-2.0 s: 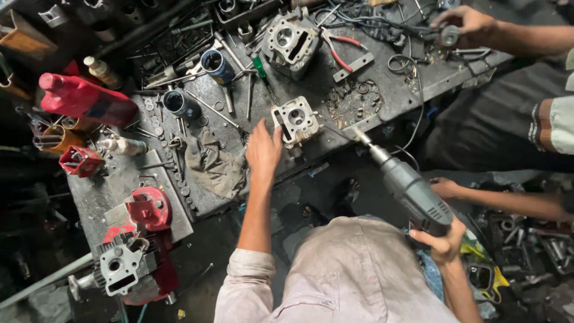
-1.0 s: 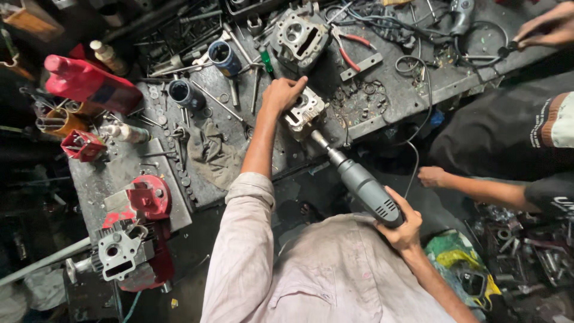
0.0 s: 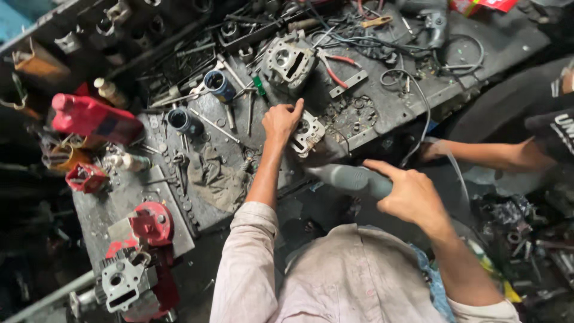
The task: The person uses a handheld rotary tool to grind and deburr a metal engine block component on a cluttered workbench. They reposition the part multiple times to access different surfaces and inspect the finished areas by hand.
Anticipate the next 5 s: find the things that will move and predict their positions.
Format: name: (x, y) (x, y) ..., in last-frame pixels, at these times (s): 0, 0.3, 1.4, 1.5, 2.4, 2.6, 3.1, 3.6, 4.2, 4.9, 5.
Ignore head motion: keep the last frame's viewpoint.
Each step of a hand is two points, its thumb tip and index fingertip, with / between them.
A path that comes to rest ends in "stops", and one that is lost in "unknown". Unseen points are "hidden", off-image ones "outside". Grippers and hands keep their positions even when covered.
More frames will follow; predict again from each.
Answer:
grey electric drill with grinding bit: (350, 179) (364, 191) (365, 192) (366, 194) (347, 199) (359, 205) (382, 186) (371, 186) (365, 185) (387, 144) (388, 166)
left hand: (302, 102)/(293, 111) (307, 100)/(296, 110) (299, 99)/(294, 111) (308, 108)/(293, 110) (315, 105)/(300, 103) (315, 105)/(301, 108) (311, 103)/(298, 107) (308, 103)/(296, 107) (302, 100)/(294, 107) stops
right hand: (381, 205)/(371, 165) (389, 231)/(387, 190) (379, 227)/(384, 190) (379, 225)/(385, 190) (368, 231)/(370, 197) (379, 235)/(380, 200) (391, 223)/(401, 191) (382, 222)/(390, 190) (375, 213)/(383, 180) (415, 180)/(409, 159) (416, 205)/(406, 182)

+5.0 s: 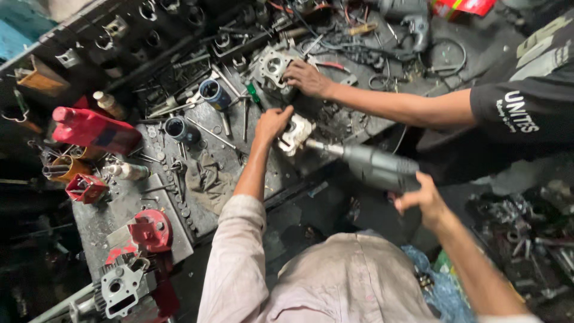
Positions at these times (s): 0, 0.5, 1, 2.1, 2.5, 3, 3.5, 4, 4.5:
grey electric drill with grinding bit: (377, 167) (369, 203) (335, 189) (358, 201) (325, 202) (316, 175) (318, 205) (308, 169) (341, 200)
small silver cylinder head: (295, 134) (274, 158) (277, 155) (269, 171) (260, 166) stops
left hand: (292, 106)/(284, 114) (267, 131)/(266, 140) (265, 132)/(267, 145) (248, 152)/(251, 151) (238, 145)/(248, 140) (244, 147)/(252, 143) stops
right hand: (405, 204)/(395, 183) (392, 240)/(387, 197) (362, 216)/(348, 175) (386, 230)/(377, 190) (348, 223)/(337, 187) (347, 194)/(322, 162) (338, 225)/(325, 189) (347, 175)/(316, 150) (367, 232)/(355, 189)

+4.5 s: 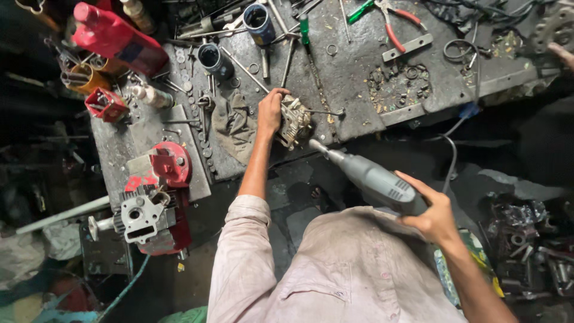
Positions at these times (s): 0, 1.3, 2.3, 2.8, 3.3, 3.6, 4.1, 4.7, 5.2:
grey electric drill with grinding bit: (378, 181) (372, 136) (441, 132) (428, 179) (403, 158) (383, 132) (371, 49) (487, 171) (467, 123)
small silver cylinder head: (295, 121) (304, 117) (326, 96) (341, 104) (342, 100) (343, 95) (342, 93) (342, 76) (327, 70)
left hand: (277, 95)/(286, 93) (273, 106)/(283, 115) (341, 116)/(305, 87) (340, 126)/(319, 98) (347, 117)/(325, 89) (348, 111)/(329, 83) (348, 109)/(332, 81) (343, 95)/(323, 68) (340, 107)/(298, 70)
right hand: (398, 221)/(398, 174) (390, 162)/(396, 131) (439, 172)/(460, 134) (440, 221)/(456, 181) (425, 196)/(431, 151) (429, 169)/(406, 118) (436, 52)/(392, 19) (486, 223)/(485, 189) (472, 175)/(483, 135)

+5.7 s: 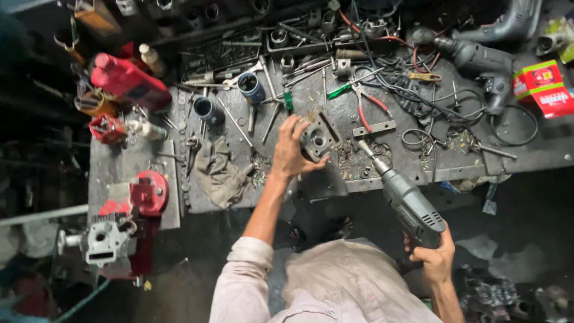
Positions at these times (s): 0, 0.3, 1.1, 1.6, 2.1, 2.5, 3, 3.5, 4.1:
grey electric drill with grinding bit: (412, 205) (409, 192) (362, 139) (345, 120) (334, 120) (346, 128) (400, 124) (433, 108) outside
small silver cylinder head: (317, 137) (304, 125) (264, 92) (252, 77) (240, 86) (265, 103) (298, 119) (300, 124) (299, 126)
left hand: (327, 157)/(306, 120) (326, 157)/(272, 112) (253, 125)/(243, 69) (225, 93)/(255, 77) (224, 117)/(258, 88) (247, 110)/(268, 107) (272, 119)/(298, 119) (308, 152)/(278, 115) (312, 154)/(279, 118)
right hand: (416, 252)/(422, 219) (422, 238)/(426, 202) (388, 195)/(396, 162) (377, 181)/(386, 149) (365, 181)/(376, 152) (376, 187)/(385, 156) (414, 190)/(424, 157) (431, 167)/(450, 135) (484, 35)/outside

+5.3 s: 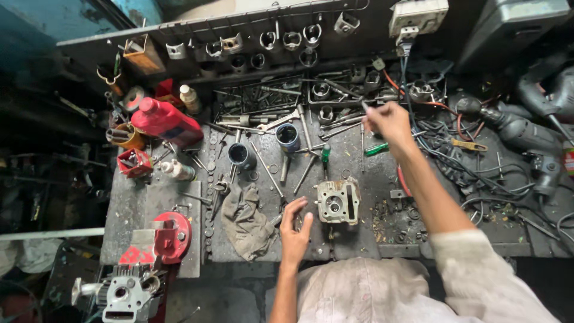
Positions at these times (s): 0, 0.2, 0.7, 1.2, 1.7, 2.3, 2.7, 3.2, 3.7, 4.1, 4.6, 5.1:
small steel engine valve: (366, 108) (340, 178) (357, 207) (333, 194) (333, 210) (333, 231) (333, 189) (332, 202) stops
left hand: (312, 213)/(305, 198) (313, 198)/(319, 182) (316, 219)/(311, 215) (330, 211)/(325, 208) (333, 214)/(321, 204) (348, 251)/(330, 209) (330, 223)/(323, 223) (329, 217)/(323, 208) (330, 217)/(323, 207) (333, 219)/(323, 209) stops
right hand: (370, 110)/(375, 115) (351, 174)/(358, 178) (367, 200)/(367, 174) (343, 201)/(336, 193) (340, 210)/(335, 196) (340, 236)/(333, 225) (336, 194)/(337, 187) (343, 211)/(332, 200) (337, 214)/(333, 203) (335, 211)/(333, 199) stops

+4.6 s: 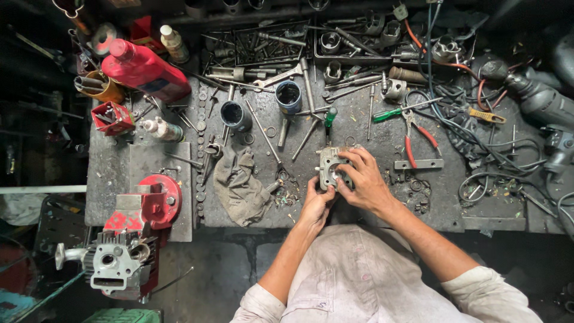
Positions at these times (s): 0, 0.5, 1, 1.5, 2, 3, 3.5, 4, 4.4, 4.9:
small steel engine valve: (337, 174) (338, 175) (336, 173) (339, 167) (342, 159) (338, 172) (338, 173) (338, 175) stops
right hand: (339, 182)/(340, 169) (339, 180)/(340, 168) (339, 180)/(339, 168) (351, 172)/(353, 160) (341, 165)/(346, 158) (342, 184)/(339, 167) (343, 182)/(340, 167) (341, 183)/(339, 168) (347, 188)/(341, 171) (346, 198)/(343, 188)

